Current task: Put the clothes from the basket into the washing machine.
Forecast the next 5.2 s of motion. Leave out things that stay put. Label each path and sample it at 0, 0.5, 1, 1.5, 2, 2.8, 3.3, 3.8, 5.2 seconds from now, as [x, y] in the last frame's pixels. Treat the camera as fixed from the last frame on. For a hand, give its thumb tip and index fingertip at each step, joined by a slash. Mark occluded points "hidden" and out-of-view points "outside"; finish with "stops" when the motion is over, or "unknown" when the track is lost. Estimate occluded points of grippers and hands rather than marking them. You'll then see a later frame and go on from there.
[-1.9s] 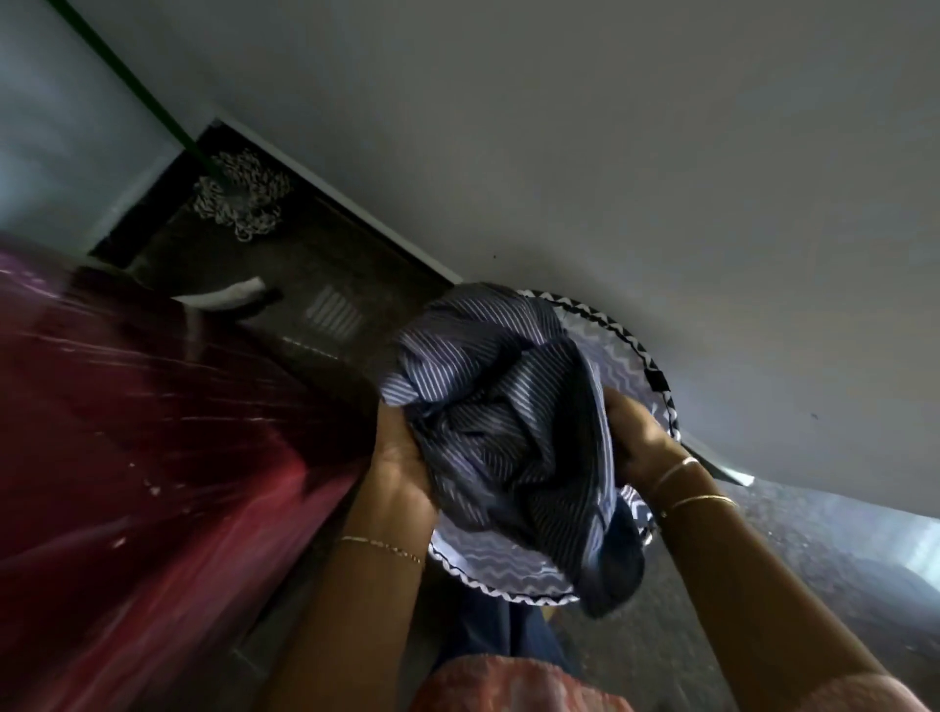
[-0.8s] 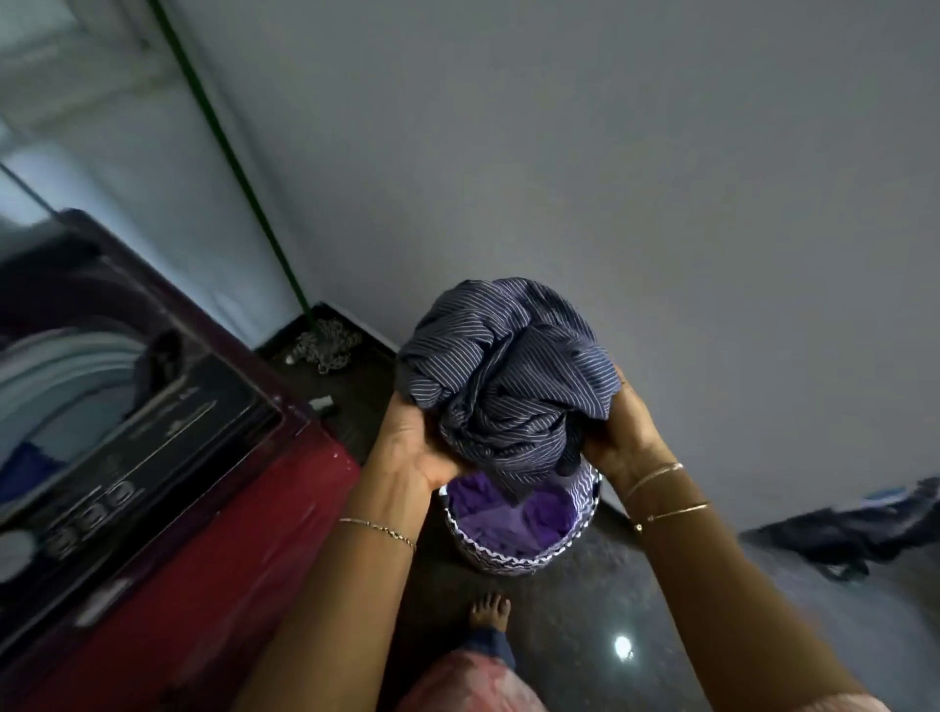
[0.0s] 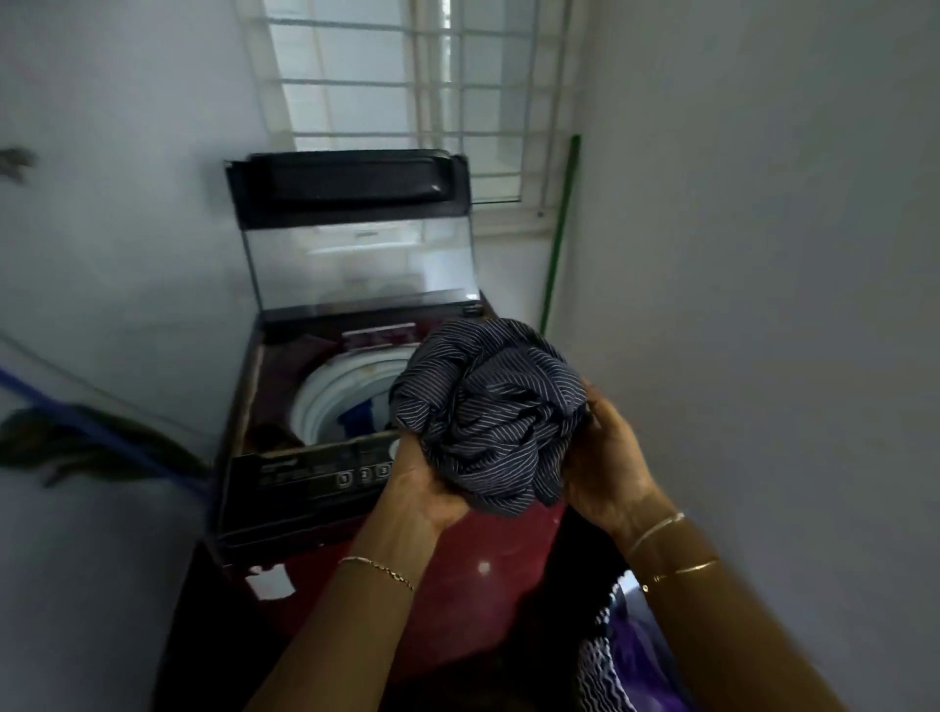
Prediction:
dark striped garment: [489, 411] [401, 360] [417, 446] stops
purple satin cloth: [643, 664] [643, 664] [643, 664] [643, 664] [643, 664] [643, 664] [642, 697] [671, 648] [764, 602]
left hand: [452, 395]/[493, 400] [318, 312]/[346, 315] [354, 372]/[355, 381] [469, 339]/[477, 344] [685, 464]/[697, 465] [667, 614]/[674, 621] [640, 632]/[634, 642] [660, 597]/[678, 648] [741, 622]/[765, 598]
right hand: [578, 381]/[529, 381] [419, 304]/[397, 318] [405, 367]/[397, 377] [497, 343]/[485, 341] [770, 487]/[757, 478] [719, 659]/[724, 659] [658, 695]/[656, 692] [698, 638]/[690, 642] [827, 571]/[787, 551]

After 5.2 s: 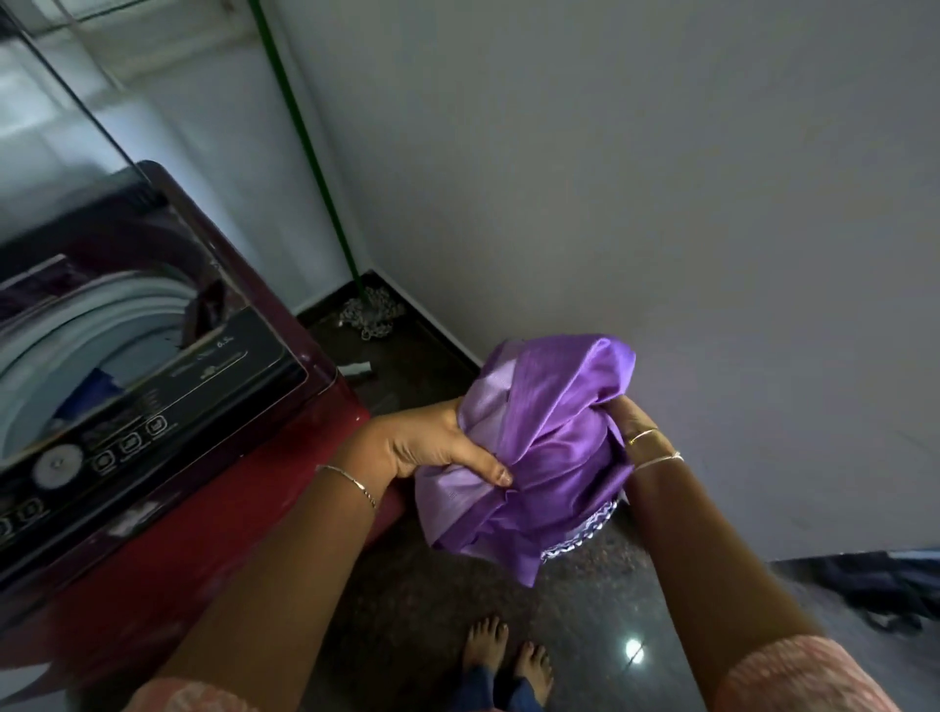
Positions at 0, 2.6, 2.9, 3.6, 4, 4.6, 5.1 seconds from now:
purple satin cloth: [532, 443] [525, 343] [534, 314] [534, 316] [530, 328] [529, 340] [526, 264]
right hand: [592, 377]/[555, 371] [587, 325]/[579, 332] [565, 323]/[596, 316] [594, 253]/[617, 250] [523, 178]/[539, 187] [628, 190]/[617, 226] [630, 350]/[540, 396]

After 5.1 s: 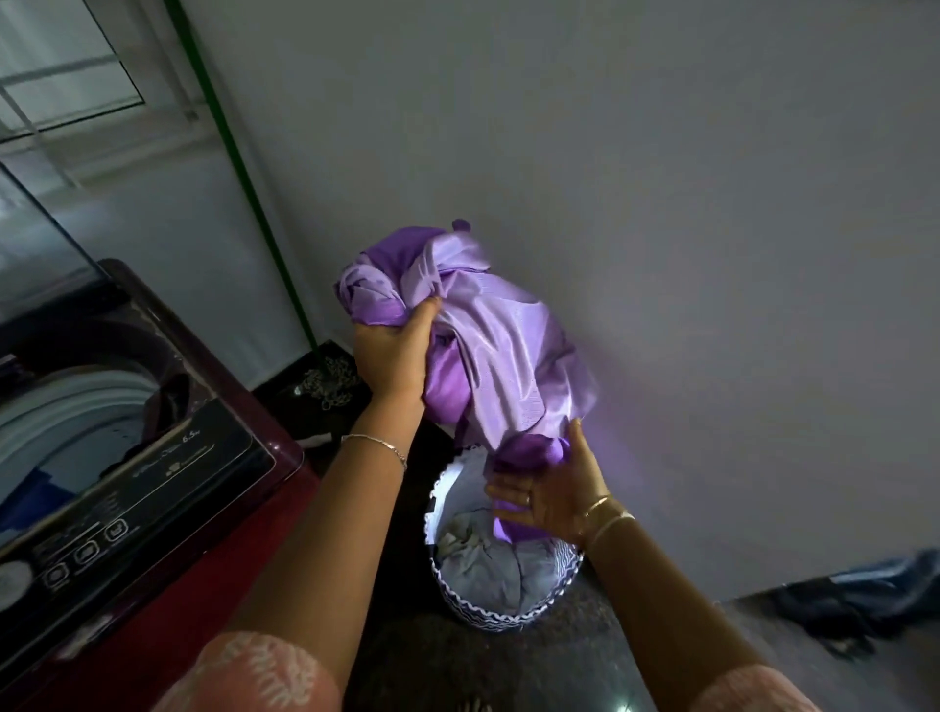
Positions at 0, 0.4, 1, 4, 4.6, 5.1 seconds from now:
purple satin cloth: [477, 352] [459, 375] [458, 414] outside outside outside
left hand: [439, 296]/[414, 294] [415, 337]/[401, 328] [415, 402]/[424, 391] outside outside outside
right hand: [573, 417]/[499, 464] [589, 353]/[521, 363] [513, 331]/[506, 336] [22, 370]/outside [41, 427]/[34, 448] [56, 411]/[40, 424]

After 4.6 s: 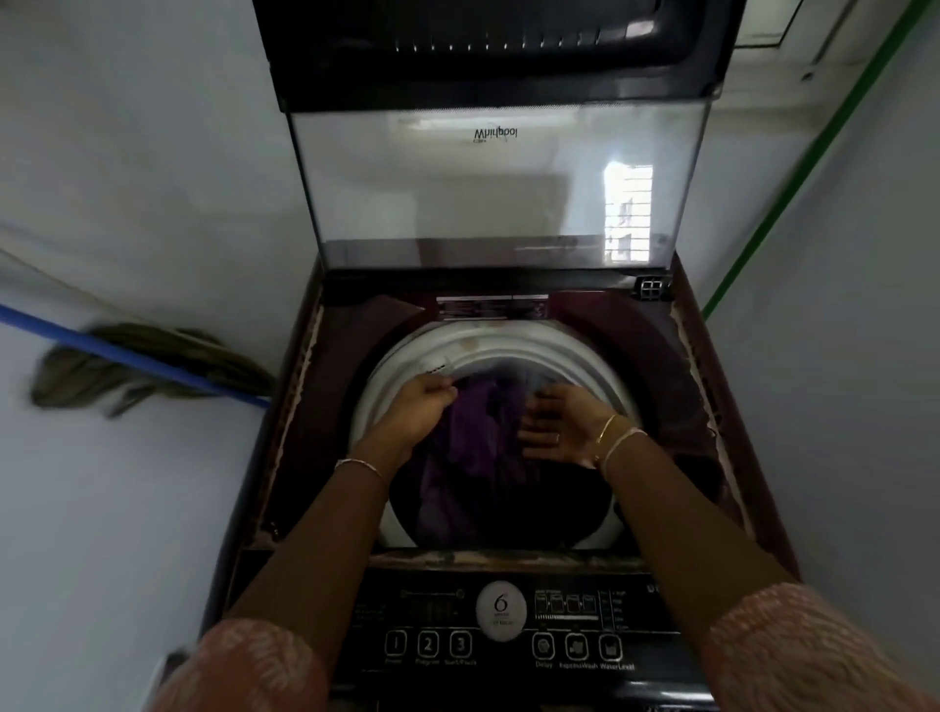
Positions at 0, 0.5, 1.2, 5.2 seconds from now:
left hand: [454, 390]/[457, 383] [490, 424]/[491, 416] outside outside
right hand: [538, 393]/[525, 410] [575, 404]/[561, 412] outside outside

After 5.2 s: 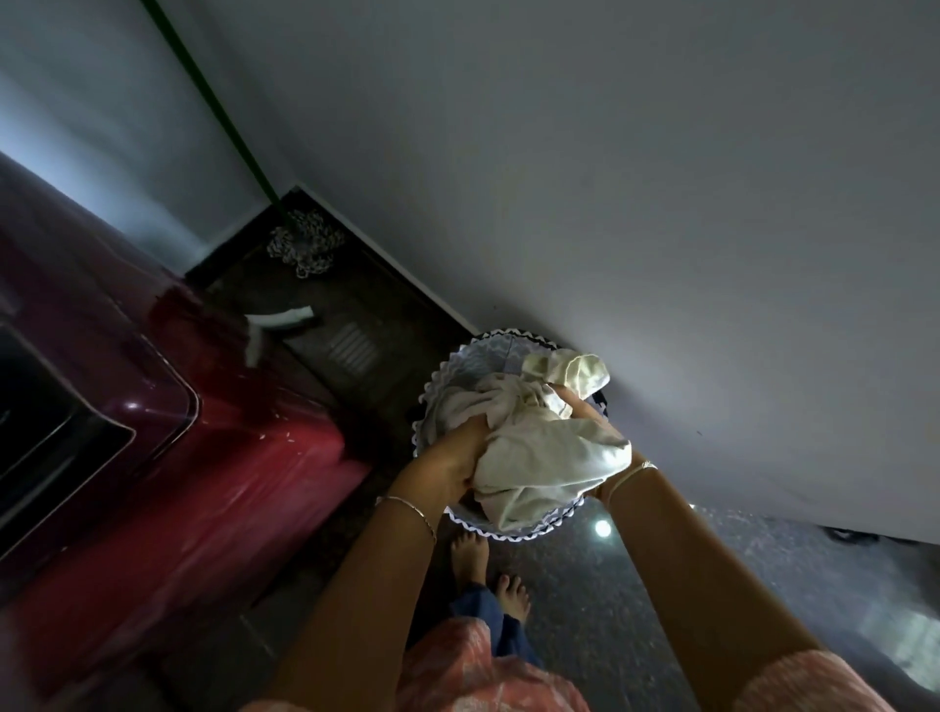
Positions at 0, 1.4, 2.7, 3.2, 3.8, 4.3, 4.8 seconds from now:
white floral cloth: [529, 437] [535, 367] [477, 418] [514, 462] [493, 389] [511, 351] [535, 358]
left hand: [498, 406]/[514, 430] [576, 407]/[533, 342] [430, 377]/[447, 387] [521, 342]/[530, 375] [461, 325]/[463, 341] [419, 300]/[426, 304] [524, 418]/[487, 321]
right hand: [555, 401]/[537, 398] [560, 287]/[553, 266] [560, 410]/[536, 410] [501, 413]/[488, 406] [551, 406]/[598, 310] [610, 303]/[596, 301] [579, 270]/[542, 285]

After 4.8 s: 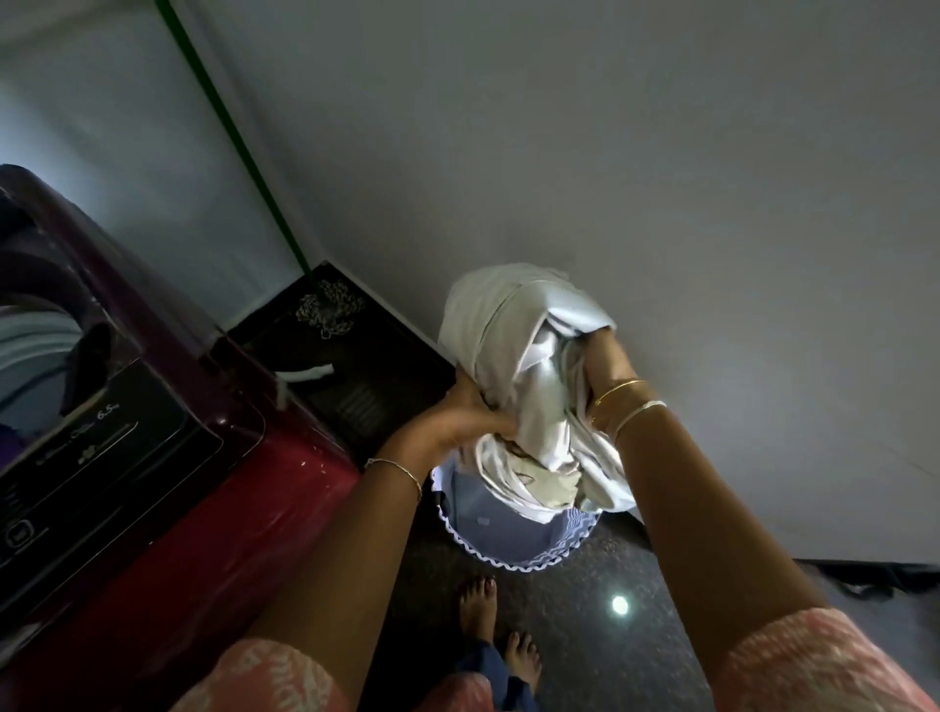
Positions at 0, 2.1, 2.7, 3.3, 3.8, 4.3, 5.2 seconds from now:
white floral cloth: [532, 385] hidden hidden [515, 375] [511, 367] [497, 356] [472, 361]

